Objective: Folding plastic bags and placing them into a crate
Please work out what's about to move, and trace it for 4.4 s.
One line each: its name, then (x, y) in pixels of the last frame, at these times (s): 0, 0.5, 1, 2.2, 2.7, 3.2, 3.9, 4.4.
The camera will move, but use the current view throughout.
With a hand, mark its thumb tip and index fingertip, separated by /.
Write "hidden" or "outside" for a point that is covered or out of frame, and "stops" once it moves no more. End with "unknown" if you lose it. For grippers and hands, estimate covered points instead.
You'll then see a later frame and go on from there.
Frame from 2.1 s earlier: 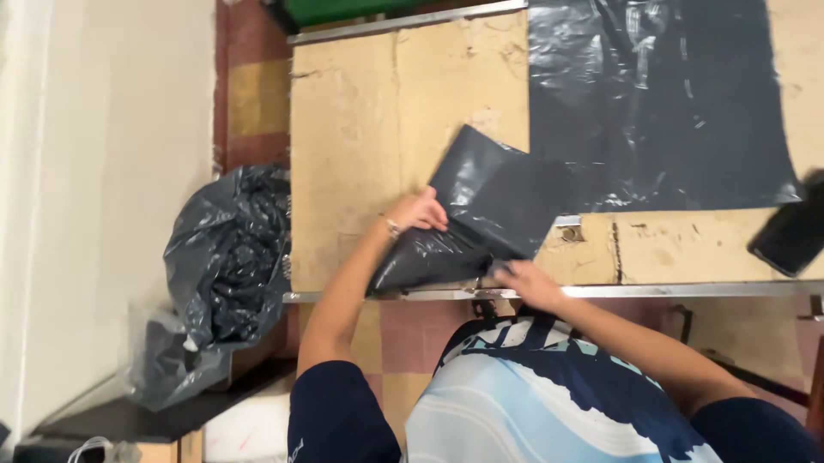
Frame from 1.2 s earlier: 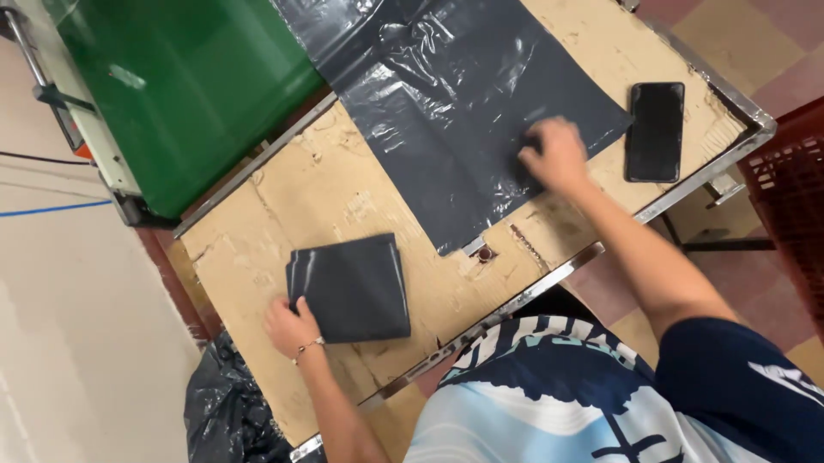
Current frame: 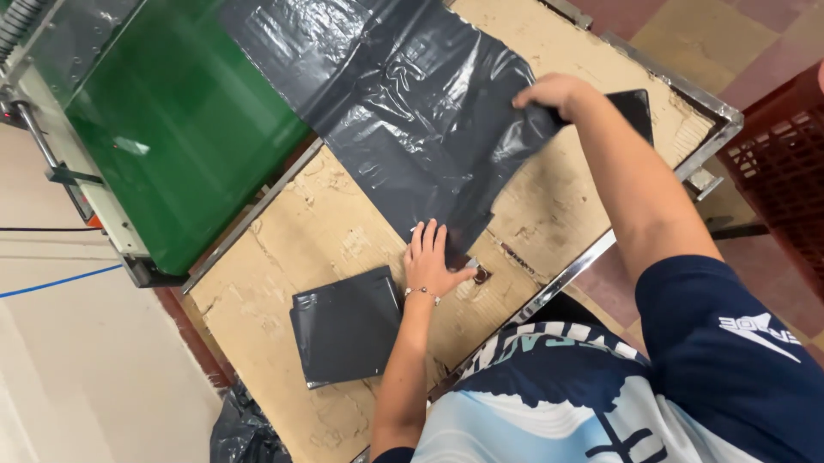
dark gray plastic bag: (399, 96) (411, 105) (405, 113) (450, 152) (445, 145) (442, 143) (469, 187) (495, 186)
left hand: (476, 270)/(443, 227) (475, 241)/(429, 221) (424, 238)/(411, 220) (378, 196)/(372, 205) (378, 194)/(362, 189) (366, 167)/(400, 156) (428, 246)/(408, 240) (506, 263)/(499, 264)
right hand: (512, 104)/(518, 101) (518, 74)/(529, 41) (513, 89)/(511, 79) (469, 57)/(480, 49) (457, 50)/(478, 28) (457, 48)/(461, 35) (578, 169)/(556, 164) (511, 270)/(494, 246)

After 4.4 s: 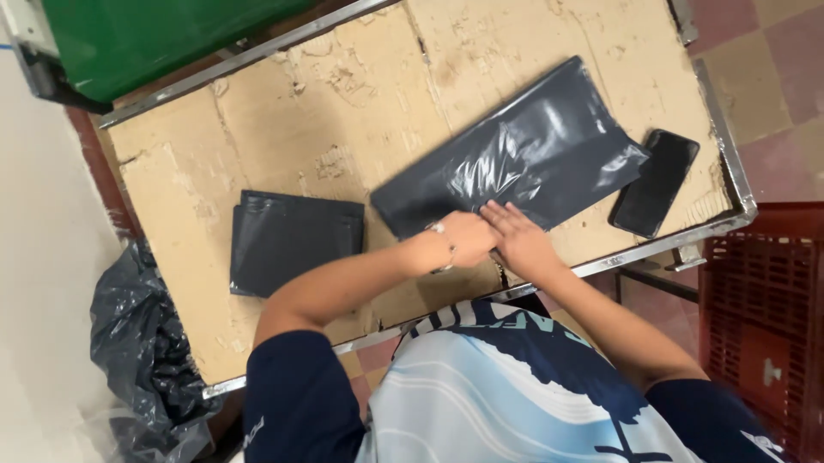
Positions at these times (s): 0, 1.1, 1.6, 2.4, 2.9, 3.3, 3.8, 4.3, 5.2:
dark gray plastic bag: (515, 161) (537, 192) (285, 241) (308, 261) (693, 370) outside outside outside hidden
left hand: (488, 243)/(480, 240) (468, 212)/(467, 206) (220, 244)/(216, 247) (281, 232)/(266, 218) (720, 373)/(709, 254) outside outside outside (405, 334)/(406, 333)
right hand: (490, 252)/(486, 222) (521, 213)/(532, 203) (327, 256)/(332, 244) (343, 262)/(366, 201) (715, 388)/(740, 385) outside outside outside (496, 269)/(492, 264)

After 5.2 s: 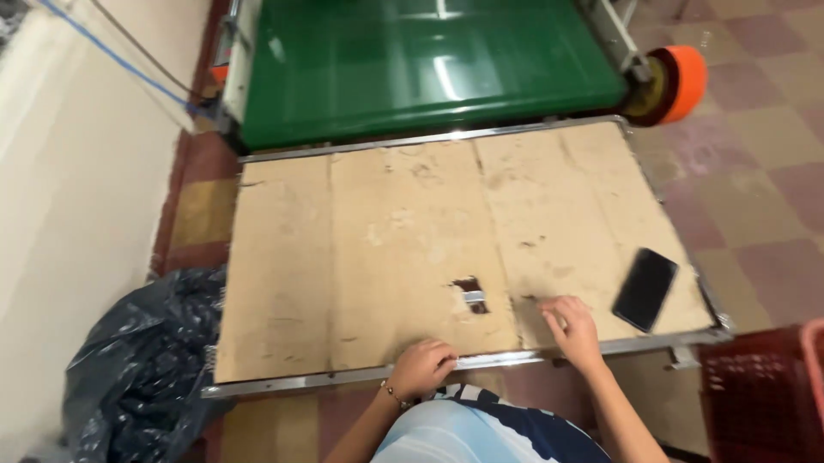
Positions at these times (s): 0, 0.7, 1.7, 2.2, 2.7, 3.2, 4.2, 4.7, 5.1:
dark gray plastic bag: hidden hidden hidden hidden (339, 28) (339, 91) (354, 231) (356, 232) (348, 243)
dark gray plastic bag: hidden hidden hidden hidden (470, 11) (487, 63) (506, 177) stops
left hand: (453, 362)/(452, 365) (394, 265)/(390, 266) (403, 261)/(393, 268) (391, 226)/(388, 229) (366, 146)/(369, 153) (344, 143)/(347, 156) (400, 292)/(407, 284) (337, 329)/(339, 333) (368, 329)/(364, 332)
right hand: (544, 313)/(540, 310) (496, 268)/(503, 254) (500, 257)/(507, 233) (503, 217)/(507, 208) (500, 148)/(499, 149) (502, 125)/(500, 135) (432, 280)/(430, 269) (430, 286)/(441, 254) (422, 283)/(433, 279)

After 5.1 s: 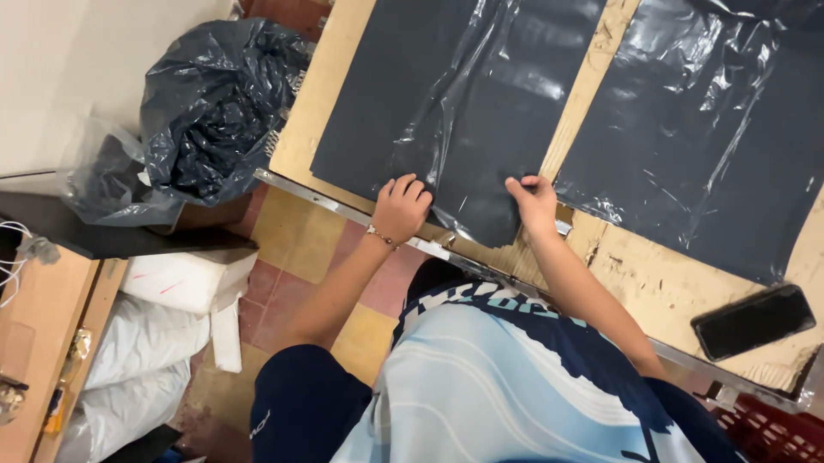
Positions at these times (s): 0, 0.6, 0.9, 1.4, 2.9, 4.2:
dark gray plastic bag: (457, 96) (480, 69) (537, 135) (474, 80) (473, 88) (542, 174)
left hand: (428, 200)/(423, 199) (379, 191)/(384, 170) (277, 279)/(292, 266) outside (407, 101)/(418, 99) (455, 130)/(460, 166)
right hand: (507, 177)/(521, 179) (521, 157)/(527, 134) (600, 289)/(574, 266) (630, 43)/(632, 51) (573, 128)/(575, 127) (530, 226)/(519, 228)

